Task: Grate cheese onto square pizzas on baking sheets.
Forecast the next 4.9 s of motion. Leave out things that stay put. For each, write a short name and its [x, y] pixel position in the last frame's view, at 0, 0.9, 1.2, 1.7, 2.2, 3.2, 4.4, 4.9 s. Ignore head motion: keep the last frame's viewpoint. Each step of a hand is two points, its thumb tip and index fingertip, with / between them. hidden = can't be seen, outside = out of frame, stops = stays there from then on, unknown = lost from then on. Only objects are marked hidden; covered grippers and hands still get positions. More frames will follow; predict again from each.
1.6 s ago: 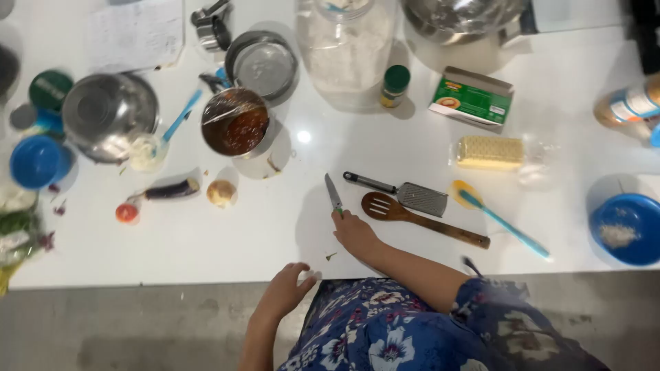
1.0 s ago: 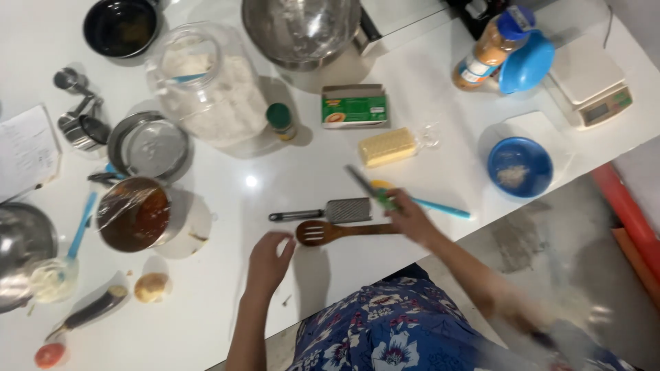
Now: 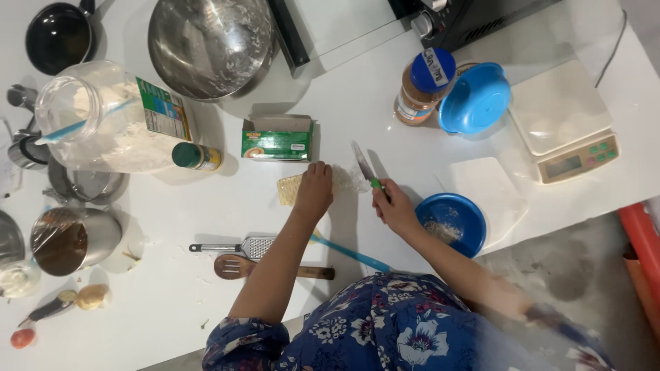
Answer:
green-handled knife: [372, 178] [348, 194] [349, 191] [349, 190] [349, 189] [373, 146] [598, 228] [598, 228]
cheese block in plastic wrapper: [295, 189] [287, 165] [296, 166] [294, 162] [294, 160] [290, 151] [294, 102] hidden
left hand: [327, 195]/[328, 173] [305, 219]/[308, 194] [310, 219]/[315, 195] [306, 210]/[306, 181] [307, 208]/[306, 178] [312, 203]/[304, 175] [310, 158]/[300, 132] unknown
right hand: [374, 190]/[372, 189] [346, 214]/[337, 193] [349, 214]/[336, 192] [351, 214]/[336, 191] [357, 213]/[337, 189] [368, 178]/[359, 150] [333, 138]/[320, 126] unknown

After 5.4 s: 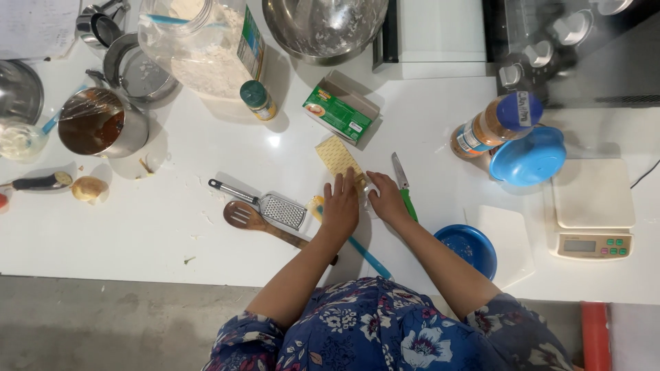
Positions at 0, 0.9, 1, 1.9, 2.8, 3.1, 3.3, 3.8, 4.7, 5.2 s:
cheese block in plastic wrapper: [337, 158] outside outside hidden hidden hidden hidden hidden hidden hidden
small piece of cheese: [364, 182] outside outside [483, 178] [390, 263] [398, 270] [402, 275] [414, 285] hidden hidden
metal hand grater with black handle: [263, 204] [263, 204] [263, 204] hidden [419, 247] [411, 252] [412, 255] [418, 266] stops
left hand: [351, 202]/[350, 185] outside outside unknown
right hand: [372, 192]/[368, 172] outside outside [482, 184]/[487, 175] [390, 265]/[390, 262] [417, 284]/[415, 285] [417, 284]/[415, 286] [422, 286]/[420, 288] [391, 297]/[390, 294] [416, 294]/[412, 293]

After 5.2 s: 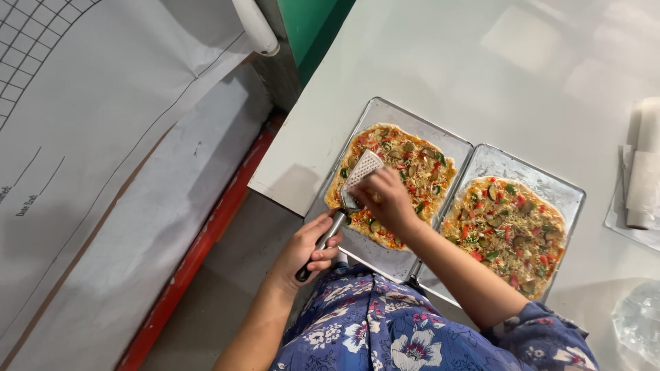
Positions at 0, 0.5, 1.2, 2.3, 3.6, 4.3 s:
metal hand grater with black handle: [352, 189] [354, 180] [359, 184] [392, 156] [400, 161] [382, 180]
left hand: [329, 219]/[344, 212] [327, 202]/[339, 206] [328, 202]/[343, 205] [361, 178]/[368, 187] [365, 183]/[373, 192] [349, 201]/[362, 202]
right hand: [352, 193]/[362, 192] [354, 170]/[366, 169] [374, 143]/[385, 144] [393, 130]/[410, 129] [409, 153]/[411, 139] [393, 161]/[396, 157]

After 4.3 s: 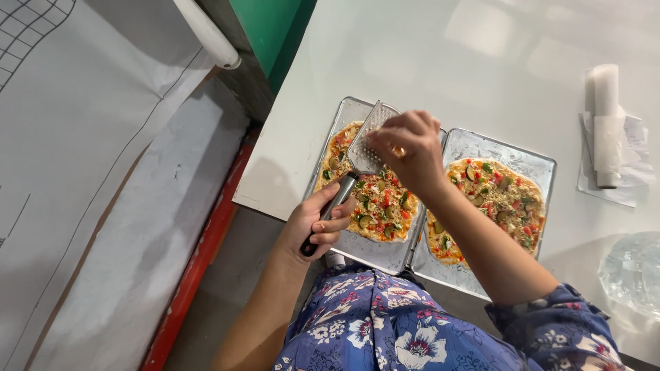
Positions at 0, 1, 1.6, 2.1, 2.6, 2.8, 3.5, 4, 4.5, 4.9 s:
small piece of cheese: hidden hidden hidden hidden hidden hidden hidden [417, 135] [397, 141] [381, 146]
metal hand grater with black handle: [362, 160] [395, 164] [408, 154] [383, 167] [413, 170] [427, 175] [435, 167] [405, 164] [372, 162] [368, 167]
left hand: [334, 185]/[347, 184] [364, 185]/[376, 188] [371, 181]/[385, 185] [352, 188]/[358, 199] [380, 189]/[392, 196] [392, 189]/[401, 198] [402, 185]/[410, 193] [379, 188]/[389, 197] [354, 190]/[360, 198] [350, 193]/[353, 206]
right hand: [371, 141]/[373, 137] [404, 149]/[408, 144] [401, 167]/[404, 159] [396, 128]/[399, 125] [422, 145]/[427, 142] [443, 137]/[449, 132] [437, 157]/[445, 150] [424, 134]/[425, 131] [372, 147]/[376, 138] [373, 128]/[379, 125]

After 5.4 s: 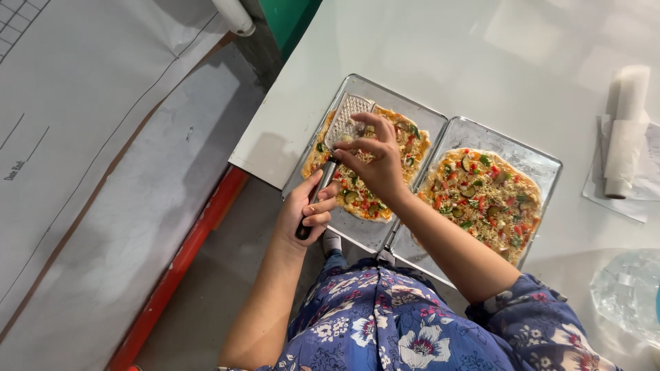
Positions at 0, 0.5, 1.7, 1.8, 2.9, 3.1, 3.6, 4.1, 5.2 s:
metal hand grater with black handle: [338, 143] [310, 164] [354, 188] [357, 185] [401, 148] [397, 134] [369, 121] [359, 125] [323, 118]
left hand: [316, 172]/[322, 180] [293, 189]/[303, 193] [333, 208]/[330, 229] [336, 208]/[333, 227] [373, 172]/[373, 189] [368, 161]/[373, 173] [344, 154]/[364, 151] [333, 154]/[349, 153] [299, 151]/[311, 157]
right hand: [337, 155]/[338, 146] [318, 145]/[330, 132] [367, 166]/[372, 161] [367, 171]/[373, 168] [419, 98]/[434, 84] [418, 90]/[421, 86] [370, 110]/[378, 101] [373, 76]/[390, 77] [335, 153]/[325, 120]

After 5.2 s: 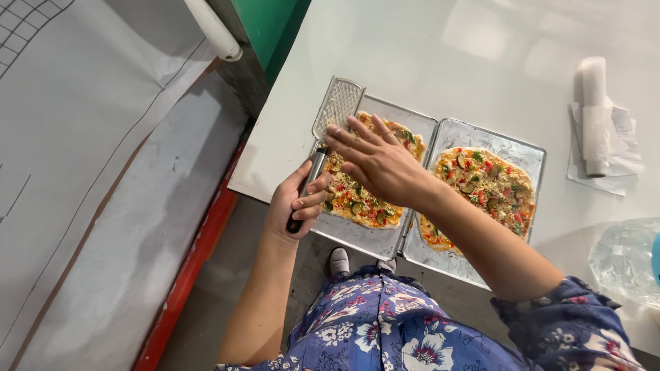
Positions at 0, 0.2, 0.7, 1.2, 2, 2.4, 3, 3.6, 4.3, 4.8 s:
metal hand grater with black handle: [329, 129] [337, 132] [320, 183] [335, 195] [367, 177] [351, 162] [345, 167] [346, 185] [338, 212] [311, 202]
left hand: [309, 163]/[321, 167] [312, 167]/[322, 172] [304, 204]/[304, 221] [312, 219]/[329, 218] [339, 195]/[356, 204] [334, 185]/[349, 196] [339, 206]/[347, 209] [336, 206]/[348, 205] [319, 230]/[337, 236] [297, 225]/[312, 228]
right hand: [345, 161]/[331, 130] [344, 162]/[327, 134] [337, 186]/[327, 159] [347, 195]/[346, 165] [396, 176]/[367, 185] [413, 190]/[406, 185] [397, 161]/[398, 158] [390, 185]/[396, 193] [386, 187]/[387, 175] [383, 203]/[373, 177]

